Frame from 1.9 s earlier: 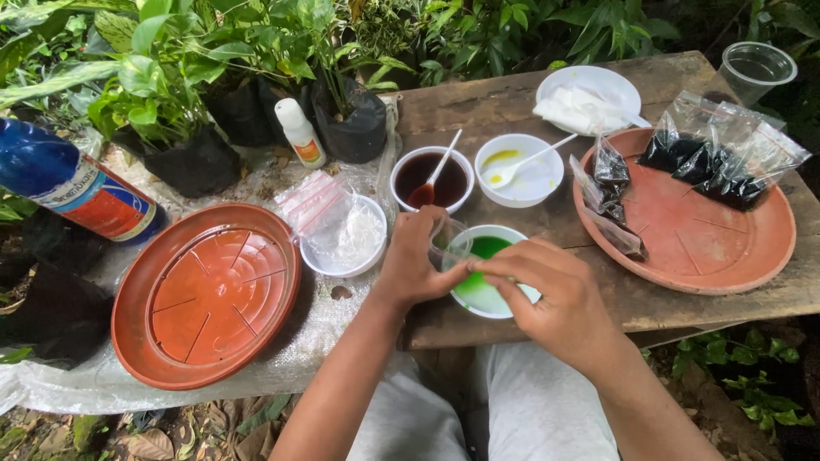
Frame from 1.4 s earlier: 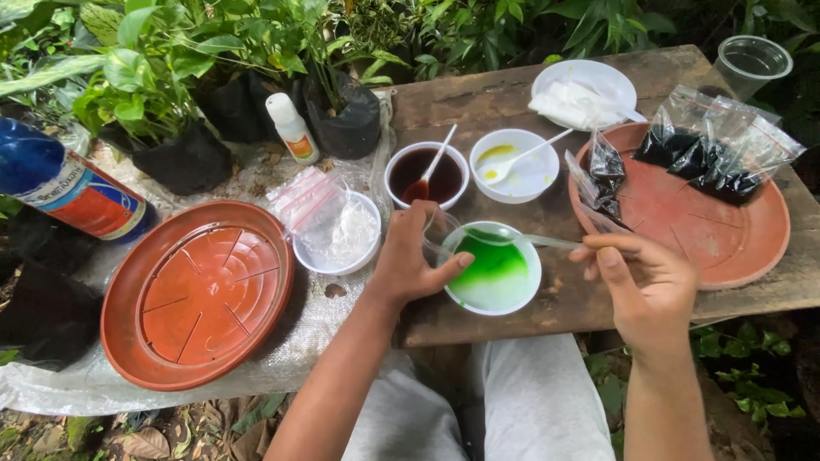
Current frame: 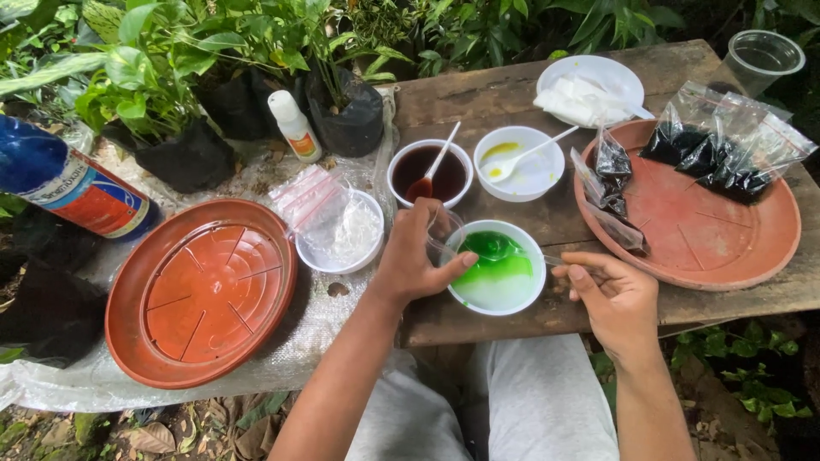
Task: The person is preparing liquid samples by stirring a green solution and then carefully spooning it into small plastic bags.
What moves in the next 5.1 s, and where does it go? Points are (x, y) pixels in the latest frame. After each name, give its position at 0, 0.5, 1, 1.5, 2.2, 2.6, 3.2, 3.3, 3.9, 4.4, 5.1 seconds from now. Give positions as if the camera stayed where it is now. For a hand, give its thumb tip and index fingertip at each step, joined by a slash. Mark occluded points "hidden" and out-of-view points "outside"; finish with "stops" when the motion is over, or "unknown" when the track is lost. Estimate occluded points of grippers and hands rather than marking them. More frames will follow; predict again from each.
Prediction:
clear plastic spoon: (543, 257) (531, 236) (496, 255) (550, 230) (533, 269) (534, 254) (536, 248) (537, 248) (537, 227) (504, 245) (536, 265)
right hand: (572, 262)/(566, 254) (584, 249)/(580, 237) (502, 266)/(496, 256) (616, 238)/(606, 234) (562, 258)/(554, 257) (562, 249)/(556, 246) (566, 247)/(557, 242) (565, 247)/(556, 242) (587, 236)/(581, 228) (537, 253)/(527, 256) (561, 256)/(551, 258)

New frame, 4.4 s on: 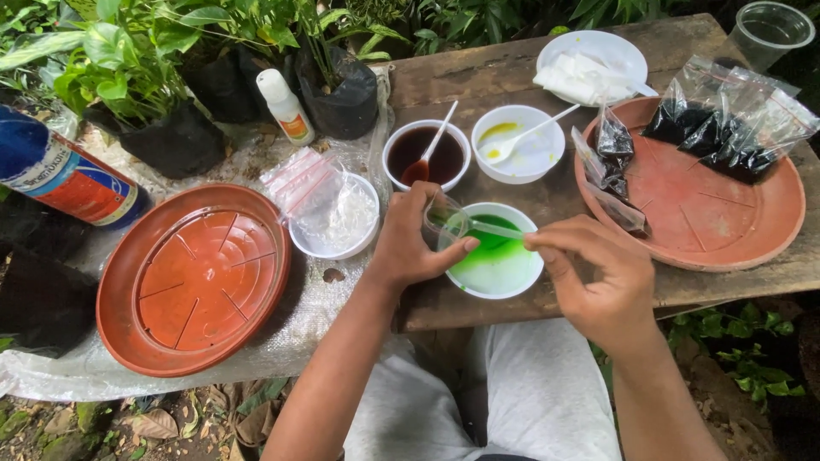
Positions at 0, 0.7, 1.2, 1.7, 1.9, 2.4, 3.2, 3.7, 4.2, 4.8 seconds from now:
clear plastic spoon: (500, 230) (533, 251) (533, 235) (535, 234) (537, 230) (525, 219) (533, 246) (528, 235) (532, 231) (504, 211)
small clear zip bag: (445, 220) (437, 220) (438, 219) (437, 219) (437, 219) (441, 219) (431, 217) (429, 214) (429, 217) (439, 214)
left hand: (476, 245)/(443, 207) (472, 241)/(440, 210) (473, 242)/(441, 210) (474, 242)/(439, 210) (475, 243)/(439, 211) (475, 242)/(441, 208) (463, 232)/(436, 207) (454, 229)/(434, 207) (459, 230)/(430, 203) (468, 234)/(433, 201)
right hand: (534, 238)/(523, 241) (559, 241)/(548, 243) (558, 233)/(551, 229) (565, 233)/(558, 227) (576, 231)/(568, 225) (565, 235)/(561, 222) (576, 234)/(563, 235) (561, 235)/(552, 228) (566, 232)/(557, 226) (546, 228)/(542, 214)

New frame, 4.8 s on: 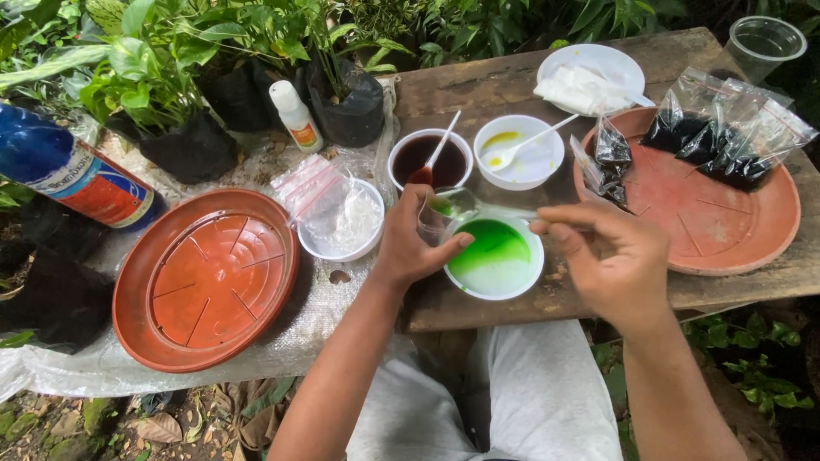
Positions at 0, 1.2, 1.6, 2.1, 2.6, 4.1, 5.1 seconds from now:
clear plastic spoon: (505, 213) (534, 236) (535, 236) (542, 217) (506, 216) (534, 238) (495, 224)
right hand: (545, 229)/(541, 216) (567, 237)/(559, 232) (570, 236)/(560, 229) (589, 222)/(581, 216) (543, 229)/(540, 215) (567, 239)/(559, 233) (545, 242)/(530, 235)

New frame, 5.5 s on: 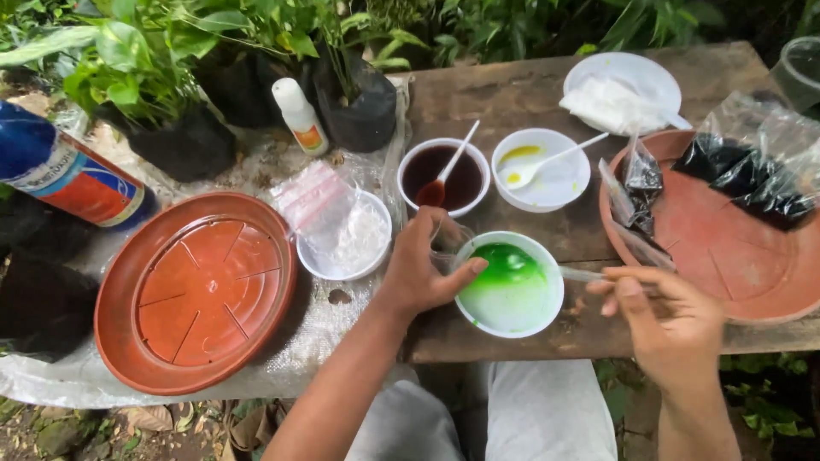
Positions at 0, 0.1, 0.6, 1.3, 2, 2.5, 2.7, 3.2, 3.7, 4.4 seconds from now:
clear plastic spoon: (561, 271) (559, 278) (557, 267) (551, 274) (558, 282) (559, 268) (559, 266) (560, 253) (523, 258) (564, 277)
right hand: (617, 278)/(607, 273) (596, 287)/(590, 277) (573, 274)/(575, 262) (575, 282)/(572, 266) (584, 279)/(575, 273) (592, 270)/(585, 261) (595, 270)/(588, 263) (615, 261)/(606, 256) (567, 273)/(562, 258) (606, 280)/(595, 275)

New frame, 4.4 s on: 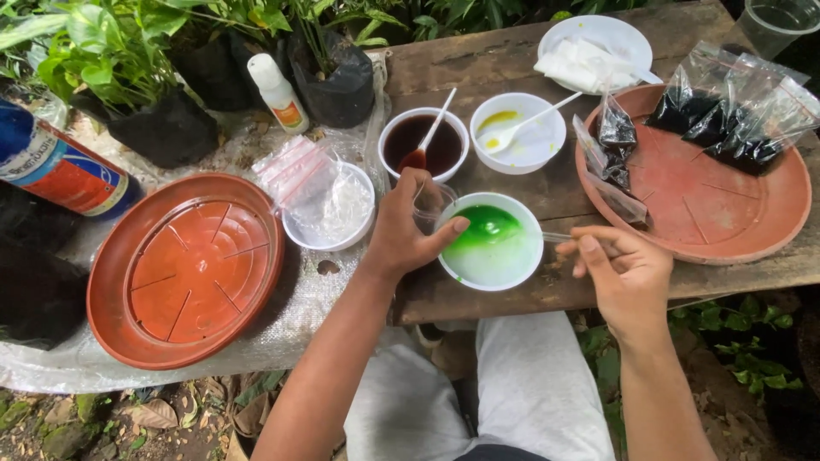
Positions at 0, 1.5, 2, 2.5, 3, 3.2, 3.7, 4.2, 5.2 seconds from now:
clear plastic spoon: (541, 236) (540, 230) (538, 233) (538, 226) (540, 215) (516, 232) (476, 243) (540, 235) (537, 219)
small clear zip bag: (433, 206) (422, 213) (419, 232) (422, 233) (426, 238) (426, 239) (421, 248) stops
left hand: (466, 221)/(435, 197) (456, 219)/(422, 203) (452, 231)/(418, 216) (459, 239)/(417, 220) (466, 249)/(421, 230) (467, 254)/(425, 232) (457, 254)/(419, 230) stops
right hand: (580, 234)/(571, 232) (567, 233)/(558, 224) (574, 233)/(563, 223) (577, 230)/(568, 219) (599, 221)/(591, 210) (576, 231)/(567, 221) (524, 245)/(515, 233) (578, 216)/(563, 222) (580, 215)/(567, 212)

